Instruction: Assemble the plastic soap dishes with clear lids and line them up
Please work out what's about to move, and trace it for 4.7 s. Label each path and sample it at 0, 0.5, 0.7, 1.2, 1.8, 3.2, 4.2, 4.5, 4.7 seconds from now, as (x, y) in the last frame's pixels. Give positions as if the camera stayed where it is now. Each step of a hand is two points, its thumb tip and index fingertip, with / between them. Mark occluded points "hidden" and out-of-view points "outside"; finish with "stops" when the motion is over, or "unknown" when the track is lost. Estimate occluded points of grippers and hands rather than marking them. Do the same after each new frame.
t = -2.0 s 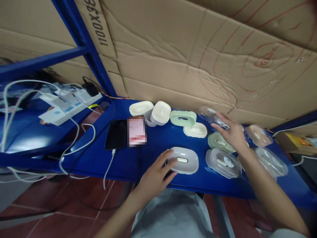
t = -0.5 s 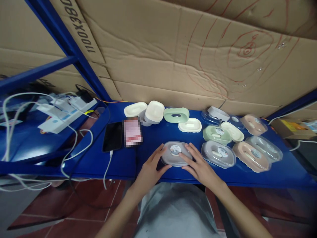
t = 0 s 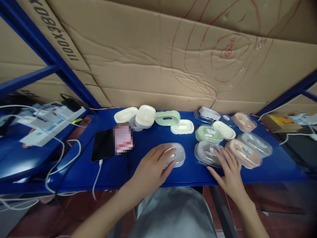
lavender soap dish with cream base: (172, 155) (172, 157) (172, 157) (172, 157) (202, 156) (212, 134) stops
clear lid with sticker: (172, 153) (173, 155) (173, 155) (173, 155) (202, 154) (212, 132) stops
lidded lavender soap dish: (209, 154) (208, 152) (201, 147) (181, 134) (187, 134) stops
lidded green soap dish: (209, 134) (209, 134) (208, 130) (189, 118) stops
cream oval tray: (182, 127) (191, 127) (191, 129) (174, 177) (159, 171) (164, 160) stops
green slotted soap dish: (167, 118) (167, 118) (167, 118) (167, 118) (167, 118) (200, 159) (166, 159) stops
left hand: (175, 160)/(177, 149) (186, 134)/(189, 133) (184, 138)/(187, 137) (166, 195)/(175, 190) (153, 187)/(165, 180) (161, 172)/(162, 169) (161, 172)/(162, 162) stops
right hand: (210, 166)/(214, 151) (211, 164)/(214, 145) (206, 158)/(207, 139) (185, 146)/(182, 132) (209, 168)/(206, 158) (202, 165)/(202, 154) (168, 148)/(161, 144) (165, 123)/(163, 110) (165, 123)/(164, 111)

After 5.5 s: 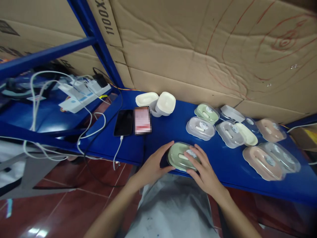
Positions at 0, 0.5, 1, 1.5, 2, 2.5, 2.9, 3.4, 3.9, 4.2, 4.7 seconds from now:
green slotted soap dish: (182, 157) (179, 153) (187, 116) (188, 113) stops
clear lid with sticker: (184, 155) (180, 151) (188, 114) (188, 111) stops
cream oval tray: (166, 102) (166, 102) (166, 102) (166, 100) (180, 138) (163, 101) (160, 100) stops
lavender slotted soap dish: (162, 113) (162, 113) (162, 113) (165, 110) (182, 149) (179, 142) (179, 142) (179, 142) (181, 144) (176, 131) (166, 115)
lavender slotted soap dish: (154, 110) (154, 110) (154, 110) (154, 110) (154, 110) (154, 110) (164, 107) (168, 108) (170, 130) (163, 146) (171, 156)
left hand: (174, 166)/(173, 143) (171, 162)/(172, 147) (182, 128)/(186, 117) (169, 111)/(163, 99) (175, 152)/(175, 137) (161, 109)/(157, 98) (161, 112)/(158, 107) (164, 114)/(162, 111) (163, 140)/(165, 135) (151, 165)/(155, 159) (163, 171)/(168, 166)
right hand: (188, 169)/(185, 154) (187, 169)/(191, 149) (194, 165)/(196, 147) (193, 165)/(190, 154) (193, 163)/(194, 147) (193, 164)/(189, 151) (192, 164)/(189, 152) (193, 164)/(191, 151) (188, 154)/(180, 147) (178, 144)/(172, 143) (171, 117)/(167, 117)

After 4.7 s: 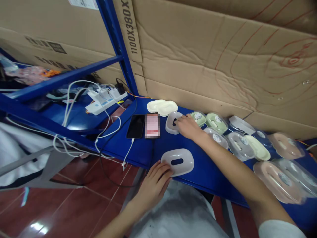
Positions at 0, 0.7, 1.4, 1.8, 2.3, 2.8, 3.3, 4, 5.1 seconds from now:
cream oval tray: (168, 108) (171, 103) (206, 164) (201, 159) (198, 156) (198, 156) (198, 156) (198, 156) hidden
lavender slotted soap dish: (177, 162) (179, 154) (199, 153) (208, 159) (208, 155) (205, 154) (203, 155) (205, 156) (204, 158)
clear lid with sticker: hidden hidden hidden hidden hidden (236, 124) (241, 124) (221, 147) (202, 156)
pale lavender slotted soap dish: (242, 125) (242, 125) (242, 125) (242, 125) (242, 125) (251, 129) (243, 126) stops
left hand: (169, 177)/(174, 172) (174, 170)/(176, 165) (181, 165)/(182, 160) (194, 171)/(198, 164) (189, 166)/(194, 160) (189, 167)/(195, 160) (190, 166)/(192, 161) (190, 168)/(192, 150) (189, 168)/(191, 148)
right hand: (179, 124)/(175, 124) (179, 110)/(179, 110) (208, 175)/(208, 163) (207, 176)/(204, 167) (241, 136)/(234, 131) (229, 125)/(230, 123) (254, 125)/(253, 120) (216, 154)/(217, 146) (200, 172)/(200, 159)

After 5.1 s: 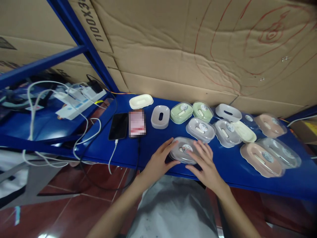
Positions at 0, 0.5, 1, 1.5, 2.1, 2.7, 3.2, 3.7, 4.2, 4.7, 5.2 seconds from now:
cream oval tray: (141, 101) (141, 101) (141, 101) (141, 101) (141, 101) (139, 101) (140, 102) (188, 152) (184, 147) (182, 145) (173, 137)
lavender slotted soap dish: (160, 116) (160, 116) (160, 116) (160, 116) (151, 137) (161, 153) (158, 155) (171, 149) (184, 148) (182, 146) (173, 137)
lavender slotted soap dish: (185, 151) (184, 150) (185, 150) (185, 150) (173, 147) (162, 103) stops
clear lid with sticker: (185, 149) (185, 148) (185, 148) (186, 148) (173, 145) (162, 101) stops
left hand: (178, 162)/(178, 142) (176, 160)/(177, 143) (177, 161)/(179, 144) (172, 145)/(175, 133) (150, 158)/(152, 151) (160, 171)/(162, 166) (157, 173)/(158, 167) (163, 166)/(166, 159) (177, 161)/(179, 154) (174, 157)/(177, 153) (166, 148)/(170, 145)
right hand: (189, 164)/(186, 151) (193, 163)/(188, 151) (192, 164)/(188, 152) (191, 162)/(188, 150) (177, 158)/(174, 150) (146, 110)/(147, 103) (150, 114)/(151, 113) (194, 161)/(192, 154) (195, 160)/(191, 152) (198, 162)/(191, 152) (236, 117)/(232, 112)

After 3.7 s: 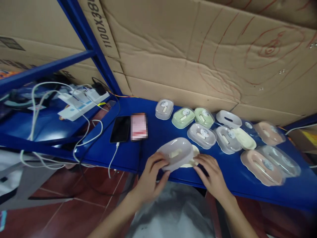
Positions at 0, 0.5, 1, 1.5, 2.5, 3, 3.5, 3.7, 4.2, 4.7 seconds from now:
cream oval tray: (191, 157) (188, 152) (186, 151) (177, 142) (178, 142) (178, 142) (178, 142) (178, 142) (178, 142) hidden
lavender slotted soap dish: (175, 154) (187, 153) (186, 151) (177, 142) (177, 142) (177, 142) (177, 142) (177, 142) (178, 145) (178, 150)
clear lid with sticker: hidden hidden hidden hidden (222, 120) (222, 120) (218, 117) (218, 113) (208, 118) (187, 142)
left hand: (165, 171)/(168, 164) (178, 166)/(180, 159) (175, 162)/(179, 157) (168, 153)/(172, 150) (169, 152)/(172, 148) (169, 152)/(173, 148) (170, 154)/(173, 150) (172, 156)/(176, 153) (172, 157)/(176, 154) (173, 160)/(171, 146)
right hand: (196, 167)/(193, 159) (197, 165)/(193, 157) (199, 167)/(193, 158) (237, 123)/(233, 118) (239, 124)/(240, 122) (227, 120)/(224, 117) (216, 116)/(217, 109) (221, 114)/(220, 107) (208, 119)/(209, 111) (196, 159)/(193, 146)

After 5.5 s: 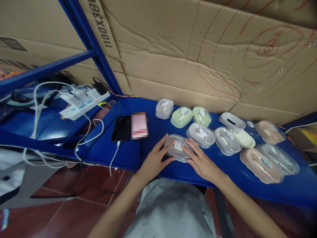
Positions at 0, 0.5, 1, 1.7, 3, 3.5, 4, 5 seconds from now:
lavender slotted soap dish: (179, 149) (178, 148) (177, 148) (173, 131) (169, 126) stops
clear lid with sticker: (179, 146) (178, 146) (177, 146) (172, 129) (169, 124) stops
cream oval tray: (244, 138) (244, 138) (244, 138) (244, 138) (238, 135) (198, 161) (182, 155) (181, 152)
left hand: (172, 158)/(175, 141) (172, 158)/(175, 141) (172, 158)/(174, 143) (170, 138)/(167, 128) (178, 168)/(184, 159) (179, 171)/(182, 154) (178, 165)/(181, 154) (177, 163)/(180, 158)
right hand: (187, 160)/(182, 146) (186, 161)/(181, 147) (186, 162)/(180, 148) (188, 160)/(182, 151) (239, 138)/(238, 138) (203, 175)/(196, 169) (235, 139)/(229, 134) (233, 128)/(232, 124)

